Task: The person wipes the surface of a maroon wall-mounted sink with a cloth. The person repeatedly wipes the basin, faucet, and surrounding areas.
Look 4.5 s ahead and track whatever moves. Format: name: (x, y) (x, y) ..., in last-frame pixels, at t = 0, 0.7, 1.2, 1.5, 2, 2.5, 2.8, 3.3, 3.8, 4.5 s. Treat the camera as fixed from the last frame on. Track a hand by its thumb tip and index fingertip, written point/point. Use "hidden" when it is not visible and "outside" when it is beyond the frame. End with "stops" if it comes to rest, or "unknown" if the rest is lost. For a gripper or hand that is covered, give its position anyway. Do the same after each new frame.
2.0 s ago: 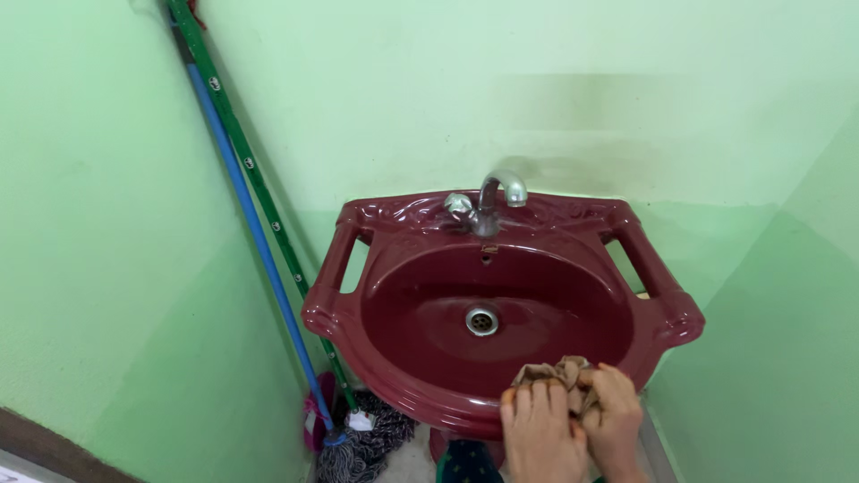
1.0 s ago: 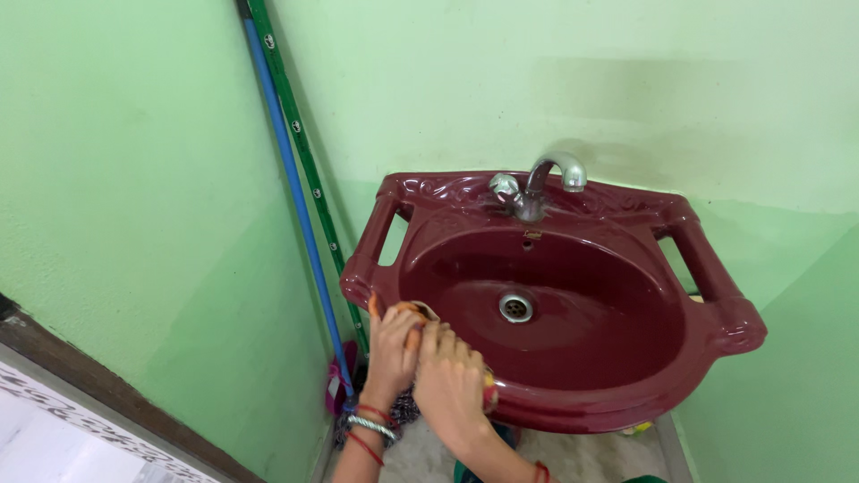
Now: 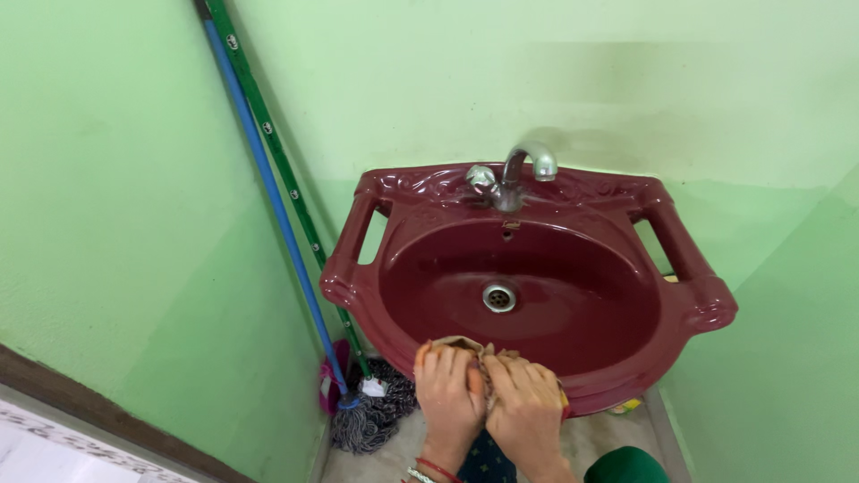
brown cloth: (483, 360) (604, 346) (638, 301) (631, 268) (581, 222) (558, 217) (555, 214) (507, 203) (544, 197) (568, 207)
left hand: (475, 363)/(471, 355) (615, 358)/(594, 358) (667, 342)/(624, 305) (684, 312)/(628, 270) (611, 254)/(571, 217) (561, 231)/(550, 211) (552, 221)/(549, 210) (493, 212)/(501, 203) (542, 217)/(538, 191) (574, 236)/(570, 212)
right hand: (492, 383)/(489, 357) (618, 355)/(615, 345) (661, 314)/(639, 294) (641, 282)/(631, 269) (596, 239)/(582, 223) (560, 226)/(551, 208) (568, 214)/(556, 205) (510, 230)/(512, 200) (550, 209)/(549, 199) (568, 207)/(588, 196)

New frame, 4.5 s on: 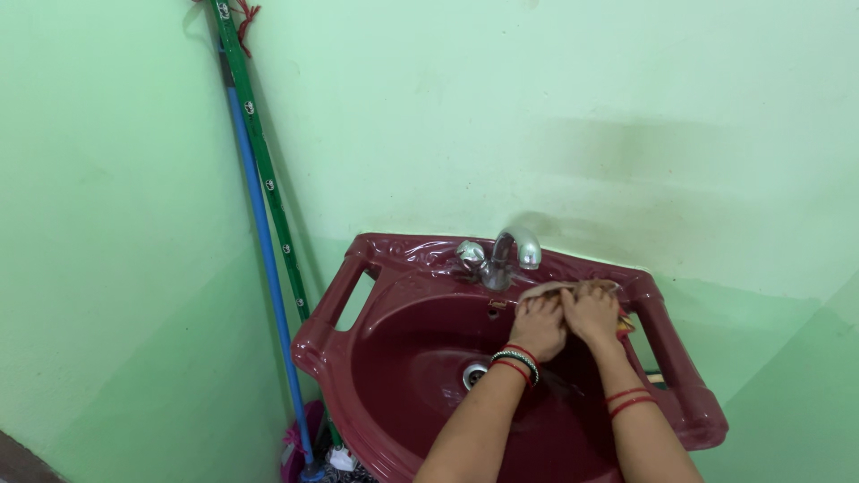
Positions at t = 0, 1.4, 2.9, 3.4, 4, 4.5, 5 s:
brown cloth: (564, 291) (585, 286) (636, 323) (660, 376) (665, 394) (633, 340) (612, 300)
left hand: (567, 323)/(565, 297) (591, 317)/(592, 291) (645, 357)/(647, 333) (655, 411)/(656, 405) (698, 456)/(688, 442) (669, 381)/(658, 361) (641, 343)/(623, 300)
right hand: (564, 290)/(585, 281) (595, 292)/(611, 280) (654, 338)/(665, 313) (678, 397)/(688, 372) (701, 431)/(708, 385) (665, 360)/(672, 326) (631, 316)/(640, 286)

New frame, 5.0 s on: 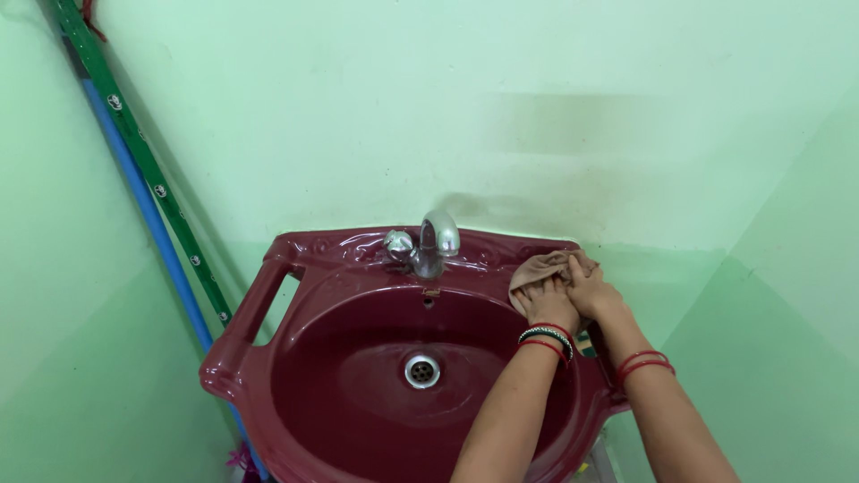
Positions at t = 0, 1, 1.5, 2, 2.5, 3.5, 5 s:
brown cloth: (548, 271) (508, 270) (455, 276) (411, 278) (362, 271) (330, 236) (278, 314)
left hand: (576, 310)/(557, 270) (522, 289)/(508, 266) (459, 302)/(454, 274) (411, 299)/(401, 274) (373, 285)/(362, 269) (338, 256)/(320, 231) (288, 326)/(244, 323)
right hand: (566, 284)/(572, 254) (518, 278)/(525, 260) (460, 287)/(477, 265) (411, 294)/(427, 269) (375, 287)/(380, 266) (337, 259)/(339, 233) (297, 326)/(292, 305)

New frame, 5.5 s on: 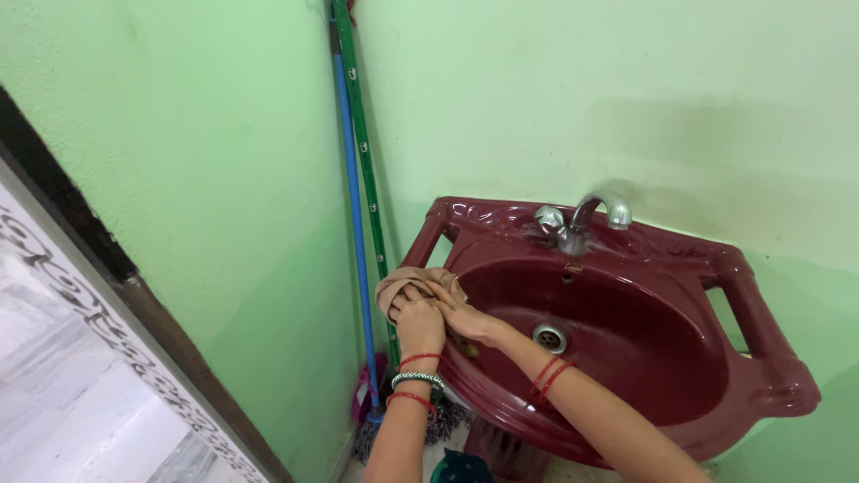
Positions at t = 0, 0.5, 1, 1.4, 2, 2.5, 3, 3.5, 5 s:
brown cloth: (421, 287) (426, 328) (473, 384) (549, 440) (654, 462) (699, 395) (683, 359) (662, 324) (581, 265)
left hand: (431, 299)/(410, 283) (431, 347)/(428, 329) (496, 418)/(469, 391) (576, 473)/(537, 451) outside/(655, 475) outside/(717, 414) (761, 453)/(706, 388) (744, 369)/(727, 358) (572, 276)/(570, 274)
right hand: (432, 301)/(427, 281) (440, 346)/(437, 317) (510, 409)/(488, 369) (588, 467)/(545, 415) (692, 469)/(653, 432) (728, 389)/(694, 377) (704, 345)/(679, 335) (673, 329)/(644, 317) (582, 282)/(603, 263)

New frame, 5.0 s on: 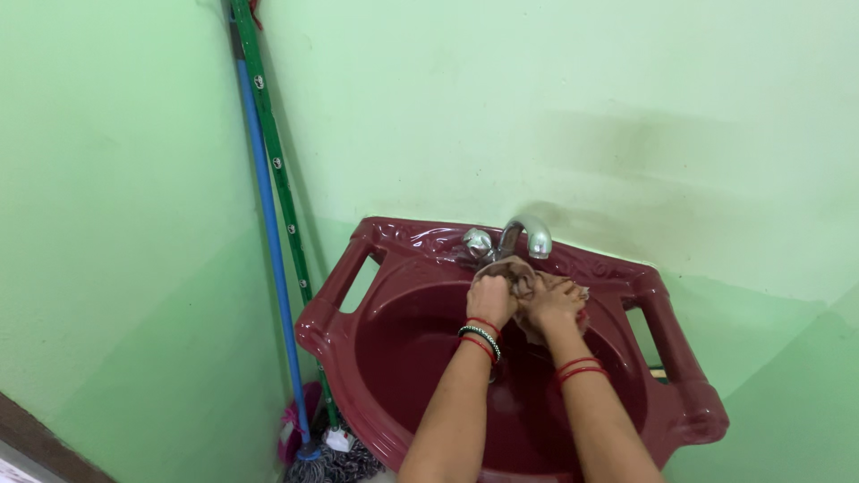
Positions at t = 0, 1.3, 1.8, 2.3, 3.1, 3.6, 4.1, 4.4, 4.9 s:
brown cloth: (518, 282) (509, 277) (497, 275) (534, 281) (488, 281) (530, 307) (491, 280) (529, 291) (566, 295)
left hand: (507, 295)/(505, 293) (511, 301)/(511, 290) (493, 300)/(490, 282) (520, 318)/(527, 289) (475, 278)/(483, 264) (516, 305)/(522, 294) (477, 287)/(473, 278) (519, 303)/(517, 290) (543, 335)/(557, 298)
right hand: (520, 298)/(541, 277) (523, 298)/(515, 280) (515, 291)/(508, 279) (548, 296)/(554, 282) (499, 307)/(494, 278) (529, 296)/(536, 291) (506, 305)/(491, 287) (541, 296)/(544, 290) (567, 306)/(577, 286)

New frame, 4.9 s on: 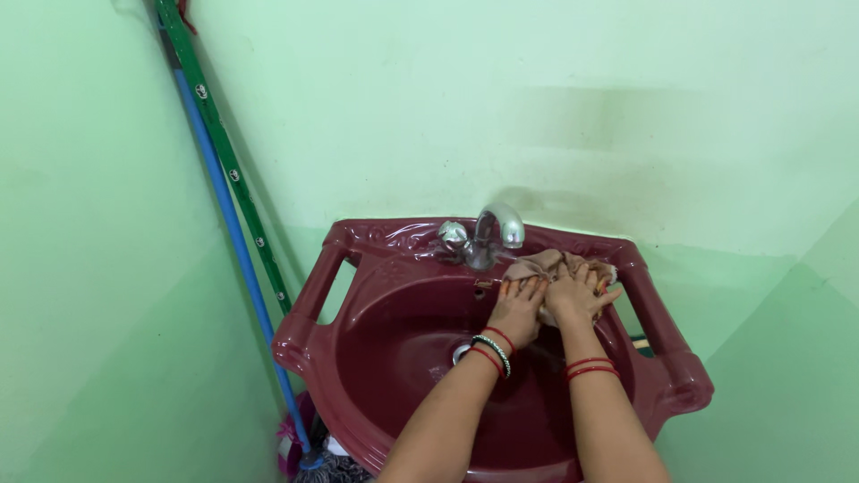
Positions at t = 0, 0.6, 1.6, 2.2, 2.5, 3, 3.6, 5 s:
brown cloth: (553, 272) (603, 318) (661, 349) (634, 303) (625, 279) (620, 268) (608, 267) (646, 326)
left hand: (535, 316)/(544, 277) (596, 338)/(602, 326) (658, 380)/(652, 350) (628, 321)/(613, 288) (621, 294)/(605, 271) (617, 281)/(603, 261) (610, 289)/(598, 268) (643, 315)/(626, 314)
right hand: (556, 284)/(563, 262) (617, 332)/(613, 322) (691, 386)/(692, 344) (654, 318)/(654, 290) (652, 299)/(641, 271) (627, 271)/(635, 260) (621, 271)/(603, 265) (659, 330)/(651, 315)

